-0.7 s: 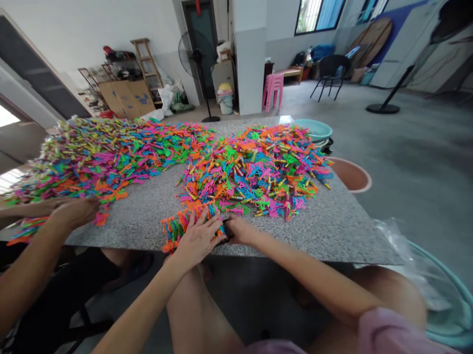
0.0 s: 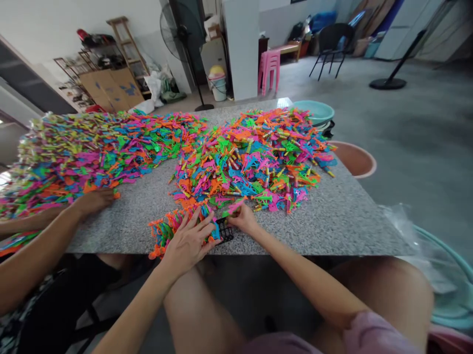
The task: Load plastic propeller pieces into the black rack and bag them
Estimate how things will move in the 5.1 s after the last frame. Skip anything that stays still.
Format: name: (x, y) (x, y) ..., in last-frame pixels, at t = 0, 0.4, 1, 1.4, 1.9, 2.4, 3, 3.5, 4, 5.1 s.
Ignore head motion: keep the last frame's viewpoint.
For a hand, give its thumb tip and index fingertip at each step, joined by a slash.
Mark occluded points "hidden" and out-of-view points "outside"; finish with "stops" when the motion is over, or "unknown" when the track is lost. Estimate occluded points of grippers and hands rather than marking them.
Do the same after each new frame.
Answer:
pink propeller piece: (232, 208) (217, 213) hidden hidden hidden hidden hidden hidden hidden hidden
green and pink propeller piece: hidden hidden hidden (247, 220) (238, 208) (213, 215) hidden hidden hidden hidden
green propeller piece: hidden hidden hidden hidden hidden hidden (258, 198) (259, 215) (259, 215) hidden
left hand: (219, 242)/(215, 232) (218, 240)/(215, 231) (218, 242)/(219, 222) (217, 241)/(220, 221) (218, 242)/(220, 220) (216, 241)/(217, 209) (221, 233)/(219, 216) (228, 254)/(233, 236) unknown
right hand: (224, 219)/(228, 209) (219, 220)/(214, 212) (259, 201)/(258, 194) (259, 211)/(253, 208) (242, 223)/(241, 217) (220, 234)/(219, 230) (272, 202)/(263, 202) (280, 217)/(280, 213) (273, 221)/(279, 214) (245, 216)/(239, 211)

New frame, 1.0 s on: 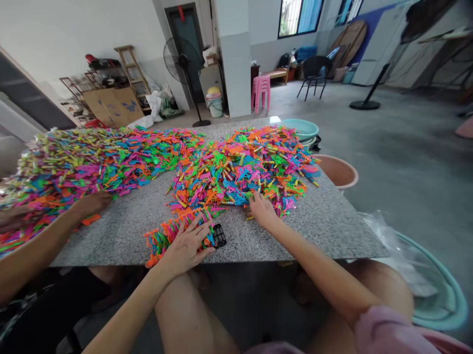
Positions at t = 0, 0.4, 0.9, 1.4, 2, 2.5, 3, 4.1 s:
black plastic rack: (188, 242) (190, 242) (188, 243) (186, 241) (187, 243) (194, 245) (200, 244) (191, 245)
green and pink propeller piece: hidden (241, 228) (234, 216) (210, 223) hidden hidden hidden hidden
green propeller piece: hidden hidden hidden hidden (251, 207) (253, 224) (253, 224) hidden
left hand: (214, 248)/(215, 229) (213, 248)/(216, 229) (213, 248)/(216, 228) (212, 248)/(213, 217) (217, 240)/(215, 224) (223, 260)/(228, 242) unknown
right hand: (253, 210)/(252, 203) (252, 219)/(247, 217) (237, 231)/(236, 225) (216, 242)/(215, 239) (264, 210)/(257, 210) (273, 224)/(272, 221) (267, 229)/(272, 222) (239, 224)/(234, 220)

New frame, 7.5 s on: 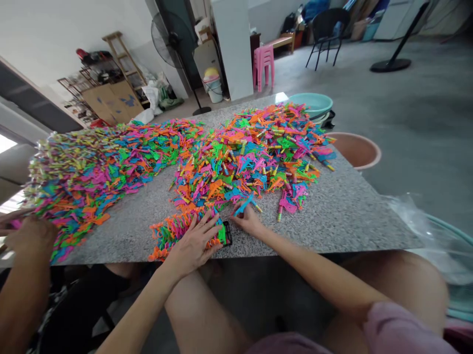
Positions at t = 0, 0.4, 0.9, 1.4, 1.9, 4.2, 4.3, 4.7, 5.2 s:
black plastic rack: hidden (191, 238) (188, 238) (187, 242) (187, 236) (381, 221) stops
clear plastic bag: hidden hidden hidden hidden hidden (456, 234) (456, 234) outside outside
blue propeller piece: (245, 205) (230, 212) (219, 212) hidden hidden hidden hidden hidden hidden
blue and pink propeller piece: hidden hidden hidden (231, 209) (242, 231) hidden hidden hidden hidden
right hand: (232, 217)/(233, 213) (231, 221)/(225, 219) (221, 215)/(219, 216) (234, 206)/(236, 201) (239, 221)/(238, 223) (462, 252)/outside (469, 254)/outside outside unknown

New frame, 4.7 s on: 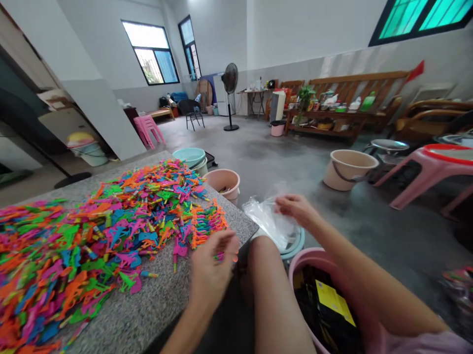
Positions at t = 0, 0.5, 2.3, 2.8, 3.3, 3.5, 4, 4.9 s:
black plastic rack: (209, 227) (209, 227) hidden hidden outside outside (218, 349) (218, 344)
clear plastic bag: (273, 211) (251, 227) hidden hidden (196, 261) (195, 269) (199, 275) (208, 293)
left hand: (234, 238)/(229, 233) (236, 212)/(237, 223) unknown

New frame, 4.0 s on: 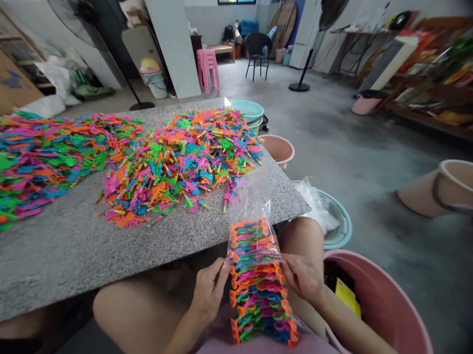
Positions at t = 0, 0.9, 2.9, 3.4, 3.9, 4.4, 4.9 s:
black plastic rack: (259, 282) (261, 280) hidden outside hidden hidden hidden
clear plastic bag: (253, 224) (259, 242) hidden outside hidden hidden hidden
black plastic rack: hidden hidden hidden (341, 307) (314, 281) (191, 237) (191, 233)
pink and blue propeller piece: hidden hidden hidden hidden hidden (229, 192) (209, 214)
left hand: (227, 265)/(229, 279) (230, 274)/(231, 290) (293, 290)/(272, 280) (286, 318)/(275, 315) (248, 282)/(245, 251) (172, 242)/(157, 234) (209, 260)/(195, 238)
right hand: (283, 264)/(273, 257) (292, 301)/(281, 295) unknown

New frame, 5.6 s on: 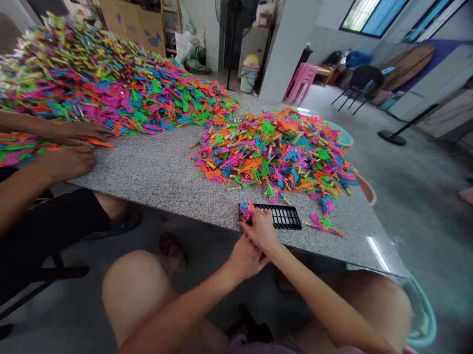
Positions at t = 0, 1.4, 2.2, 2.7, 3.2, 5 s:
black plastic rack: (271, 216) (276, 216) (274, 218) (274, 216) (276, 217) (285, 218)
pink and blue propeller piece: (246, 209) (250, 210) (250, 210) (250, 210) (250, 208) (268, 211)
green and pink propeller piece: (323, 224) (257, 199) (244, 201) (248, 198) (248, 198) hidden
green and pink propeller piece: hidden hidden hidden (281, 195) (268, 202) hidden
left hand: (272, 258)/(269, 235) (264, 254)/(270, 233) (263, 253)/(270, 233) (266, 256)/(274, 238) (252, 223)/(250, 222) (263, 217)/(268, 210)
right hand: (241, 223)/(245, 221) (247, 201)/(250, 200) (253, 204)/(250, 195) (273, 204)/(272, 204) (266, 211)/(264, 210) unknown

